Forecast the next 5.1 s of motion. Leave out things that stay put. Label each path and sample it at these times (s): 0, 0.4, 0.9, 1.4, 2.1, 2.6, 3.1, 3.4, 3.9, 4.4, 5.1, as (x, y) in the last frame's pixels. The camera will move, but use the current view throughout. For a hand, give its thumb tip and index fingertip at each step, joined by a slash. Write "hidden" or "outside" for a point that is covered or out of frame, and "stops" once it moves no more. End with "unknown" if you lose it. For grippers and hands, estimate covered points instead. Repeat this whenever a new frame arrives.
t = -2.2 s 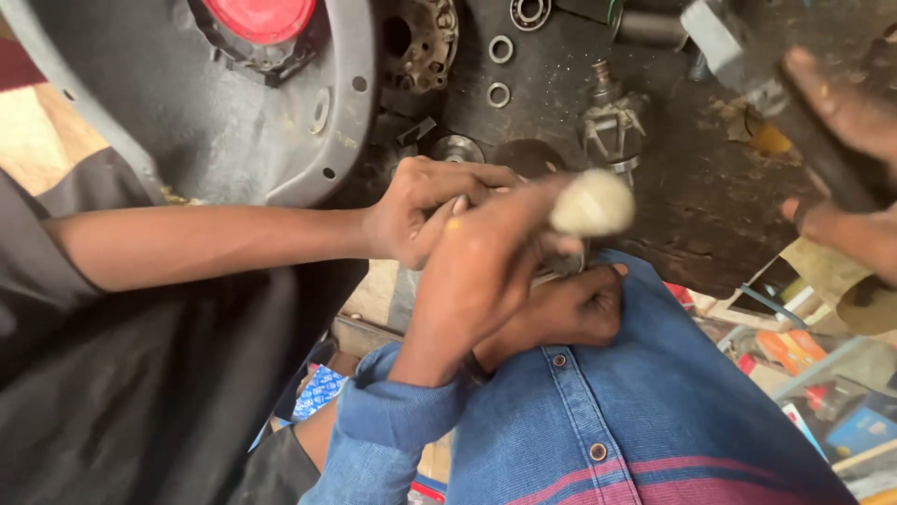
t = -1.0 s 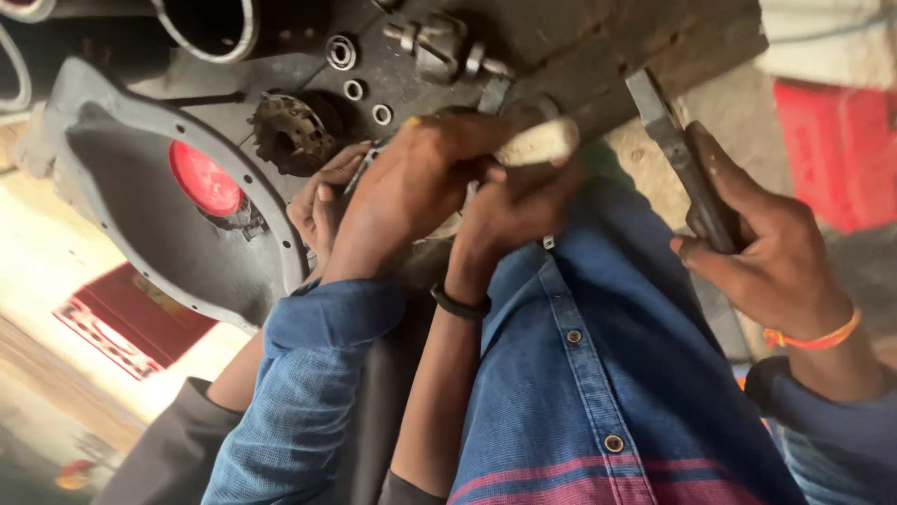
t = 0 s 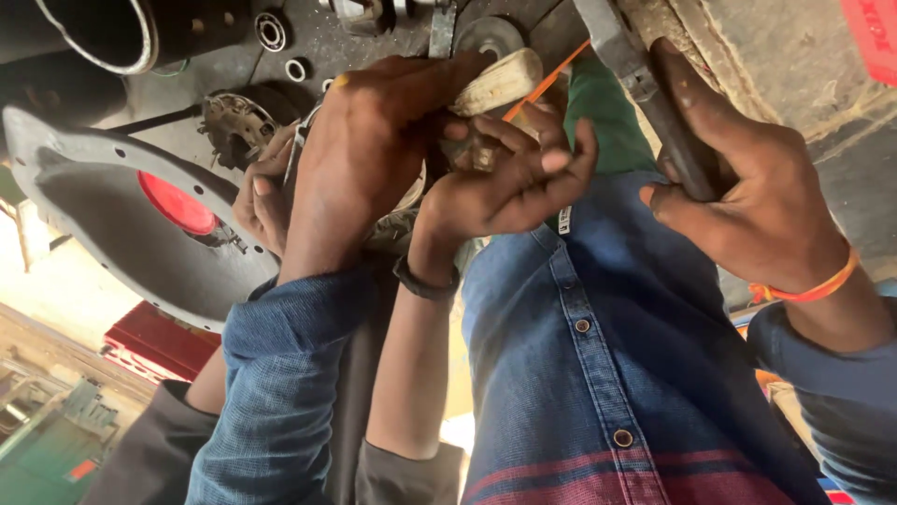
cream-handled screwdriver: (493, 84) (489, 82) (494, 101) (512, 88) (499, 105) (506, 111) (499, 115) (513, 107) (503, 117) (500, 136) (499, 140)
dark metal pliers: (648, 91) (650, 90) (703, 74) (752, 82) (729, 89) (665, 92) (633, 118) (640, 114) (543, 138) (669, 100) (621, 122)
left hand: (455, 124)/(481, 49) (452, 119)/(472, 51) (447, 129)/(459, 71) (465, 127)/(481, 62) (472, 137)/(477, 69) (461, 140)/(482, 67) (447, 149)/(467, 84) (448, 133)/(476, 73) (443, 141)/(479, 90) (443, 156)/(466, 101) (433, 157)/(459, 101)
right hand: (652, 194)/(665, 57) (653, 196)/(676, 47) (653, 160)/(686, 38) (698, 174)/(769, 26) (678, 168)/(730, 24) (633, 191)/(680, 70) (621, 218)/(667, 89) (626, 219)/(670, 92) (560, 225)/(598, 108) (629, 189)/(713, 70) (610, 212)/(650, 95)

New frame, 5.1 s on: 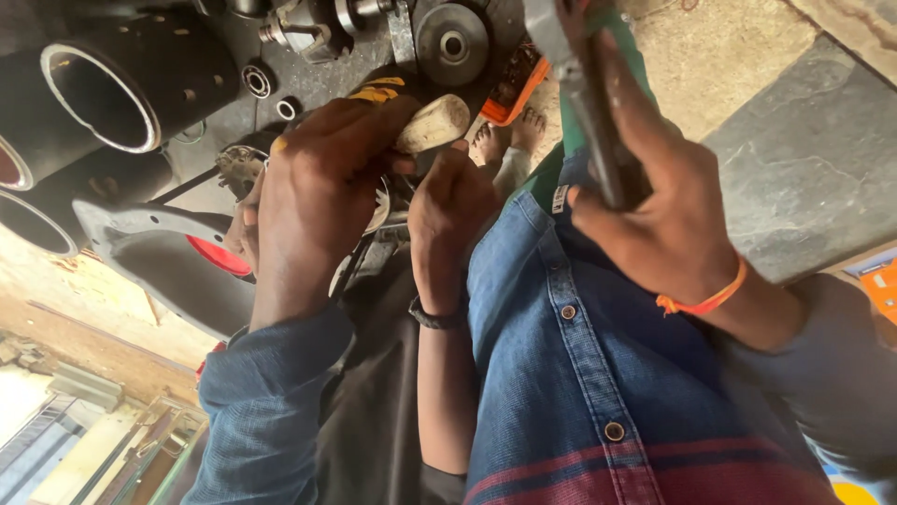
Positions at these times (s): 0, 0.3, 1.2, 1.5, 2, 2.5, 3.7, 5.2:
cream-handled screwdriver: (430, 125) (429, 123) (423, 150) (422, 155) (400, 161) (71, 120) outside outside
dark metal pliers: (582, 91) (857, 206) (540, 132) (732, 159) (546, 61) (468, 11) hidden (692, 22)
alternator rotor with shaft: (314, 25) (314, 25) (314, 25) (314, 25) (314, 25) (314, 25) (416, 141) (417, 272)
left hand: (393, 150)/(406, 92) (398, 155)/(404, 95) (399, 172)/(401, 116) (399, 181)/(396, 130) (391, 206)/(384, 148) (137, 134)/(112, 124) (367, 338)/(366, 305) (416, 265)/(411, 245)
right hand: (587, 188)/(605, 59) (690, 201)/(716, 162) (546, 227)/(579, 93) (545, 233)/(566, 123) (550, 158)/(571, 45) (509, 89)/outside (354, 241)/(339, 144) (419, 327)/(351, 307)

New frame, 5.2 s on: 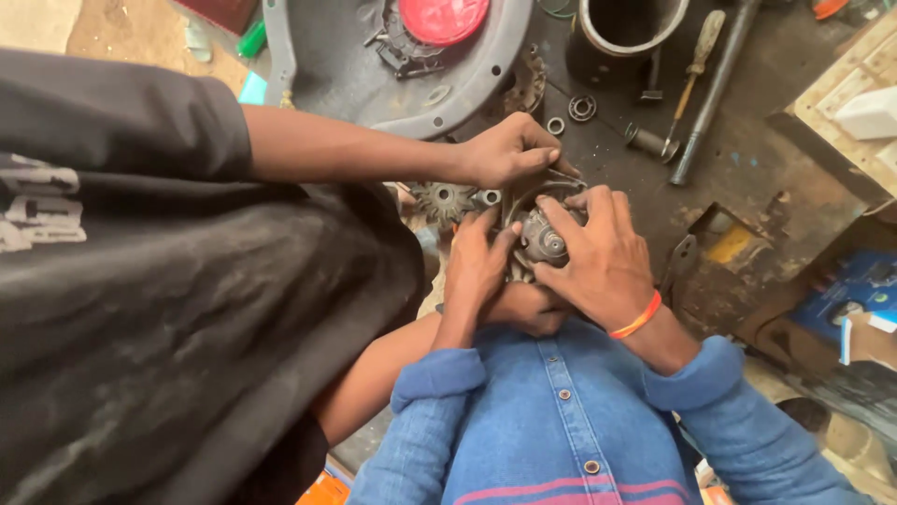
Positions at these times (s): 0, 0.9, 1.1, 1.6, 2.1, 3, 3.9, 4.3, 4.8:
alternator rotor with shaft: (549, 236) (545, 241) (545, 244) (545, 237) (564, 253) (556, 236) (735, 286) (775, 228) (726, 199)
alternator end housing: (541, 229) (541, 229) (541, 229) (541, 229) (556, 248) (559, 228) (731, 284) (774, 238) (688, 189)
left hand: (515, 222)/(495, 201) (510, 224)/(500, 212) (511, 224)/(502, 212) (519, 226)/(505, 217) (549, 250)/(534, 220) (488, 250)/(533, 210) (695, 255)/(648, 225) (705, 210)/(673, 211) (680, 236)/(648, 176)
right hand: (539, 267)/(539, 201) (565, 269)/(534, 214) (576, 271)/(527, 228) (538, 272)/(558, 202) (589, 247)/(588, 223) (532, 300)/(621, 213) (700, 303)/(679, 210) (750, 286)/(751, 185) (674, 235)/(751, 144)

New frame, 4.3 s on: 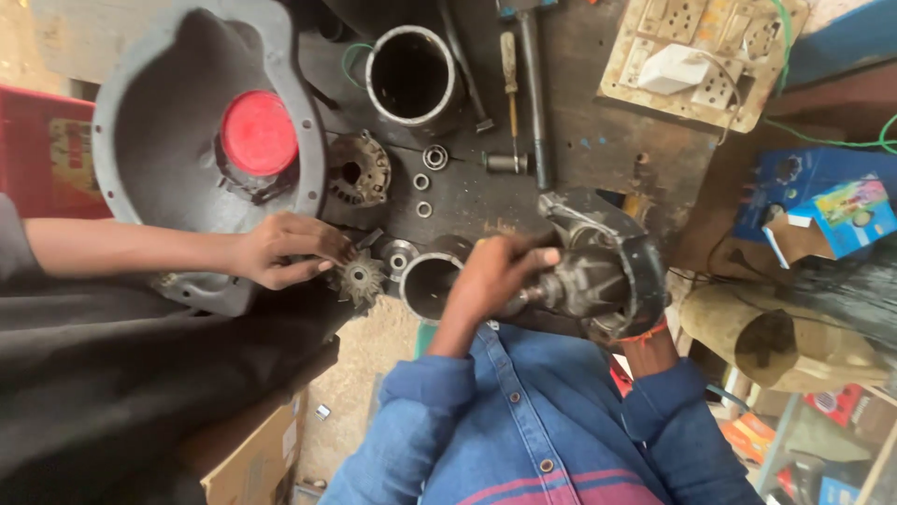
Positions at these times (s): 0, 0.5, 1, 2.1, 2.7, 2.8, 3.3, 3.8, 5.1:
alternator rotor with shaft: (586, 281) (574, 236) (536, 237) (534, 235) (537, 235) (537, 233) (535, 236) (533, 224) (533, 216)
alternator end housing: (611, 267) (552, 221) (526, 226) (525, 224) (531, 223) (533, 222) (531, 227) (530, 215) (528, 203)
metal-handled hammer: (535, 81) (535, 81) (535, 81) (535, 81) (535, 81) (535, 81) (587, 70) (594, 286) (582, 258)
short flanged metal sleeve: (506, 163) (506, 163) (506, 163) (541, 228) (523, 230) stops
left hand: (557, 254)/(545, 252) (567, 262)/(523, 216) (518, 230)/(519, 220) (507, 229)/(512, 218) (505, 224)/(510, 218) (505, 229)/(508, 220) (507, 225)/(512, 216) (507, 218)/(512, 210) (516, 223)/(510, 216)
right hand: (601, 323)/(582, 220) (552, 273)/(577, 174) (521, 270)/(537, 174) (545, 246)/(544, 213) (563, 218)/(548, 193) (601, 124)/(600, 118) (590, 138)/(606, 89) (610, 343)/(616, 284) (602, 323)/(605, 269)

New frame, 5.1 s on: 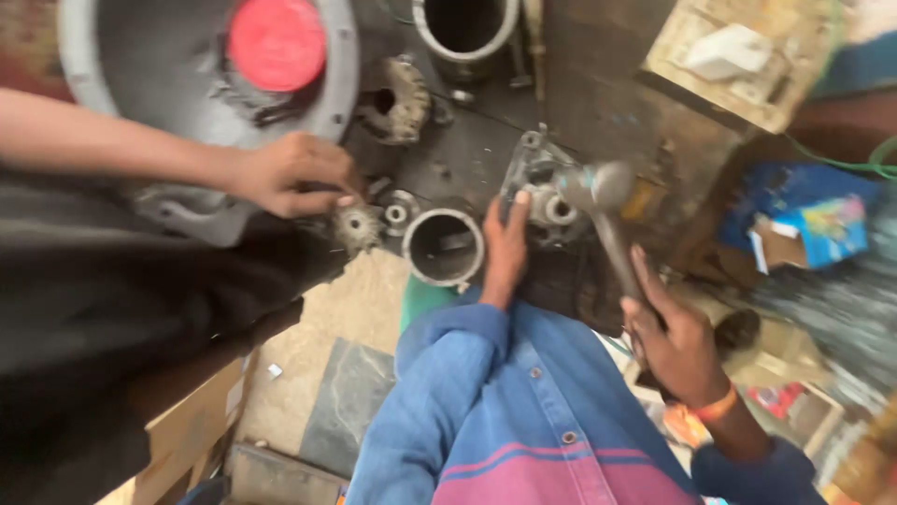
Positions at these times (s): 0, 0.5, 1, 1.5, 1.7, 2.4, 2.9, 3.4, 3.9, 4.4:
alternator rotor with shaft: (547, 205) (564, 224) (558, 217) (558, 221) (576, 231) (567, 304) (539, 315) (540, 312) (539, 312) (527, 299)
alternator end housing: (547, 191) (563, 213) (558, 205) (557, 210) (572, 220) (535, 295) (511, 308) (509, 306) (509, 306) (503, 293)
metal-handled hammer: (617, 252) (601, 38) (560, 58) stops
short flanged metal sleeve: (558, 209) (558, 209) (609, 191) (595, 77) (591, 42) stops
left hand: (530, 210)/(522, 203) (537, 218)/(525, 206) (531, 207)/(517, 197) (533, 206)/(525, 197) (548, 215)/(542, 206) (530, 378)/(517, 260) (514, 377)/(485, 268) (515, 376)/(483, 272) (510, 377)/(484, 272) (509, 367)/(472, 264)
right hand: (620, 322)/(629, 266) (604, 96)/(616, 56) (610, 205)/(610, 192) (580, 203)/(586, 188) (604, 205)/(601, 206) (596, 258)/(571, 277) (563, 263)/(531, 274) (557, 261)/(530, 276) (555, 261)/(527, 284) (542, 255)/(518, 266)

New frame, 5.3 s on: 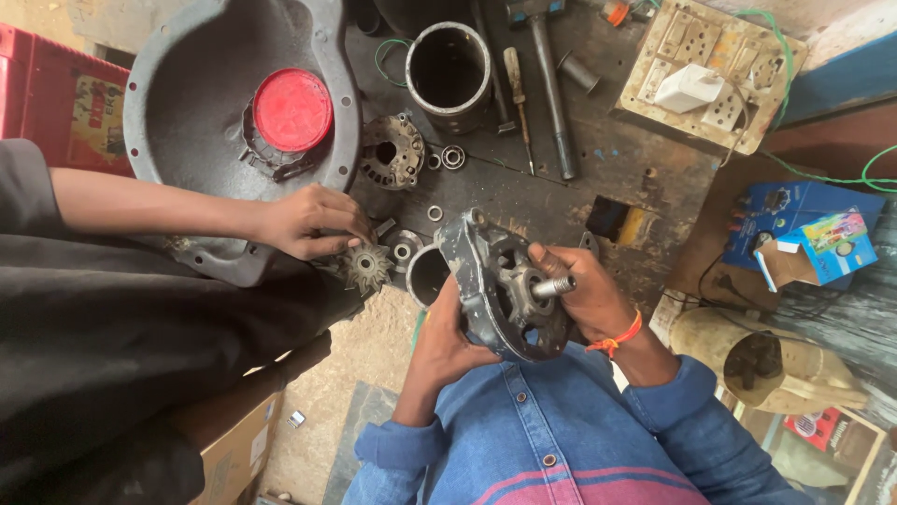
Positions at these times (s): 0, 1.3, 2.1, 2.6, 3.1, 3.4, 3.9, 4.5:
alternator rotor with shaft: (524, 290) (513, 352) (490, 337) (490, 340) (493, 341) (493, 342) (493, 338) (483, 319)
alternator end housing: (502, 288) (495, 324) (462, 317) (460, 321) (464, 319) (465, 319) (468, 317) (453, 303)
left hand: (511, 351)/(477, 262) (473, 381)/(475, 334) (465, 363)/(455, 316) (465, 364)/(456, 320) (469, 363)/(458, 320) (470, 357)/(460, 319) (467, 365)/(450, 317) (450, 354)/(441, 320)
right hand: (535, 250)/(514, 271) (571, 275)/(550, 275) (491, 373)/(477, 312) (496, 374)/(478, 317) (501, 373)/(483, 317) (501, 370)/(484, 315) (516, 361)/(484, 331) (492, 385)/(510, 317)

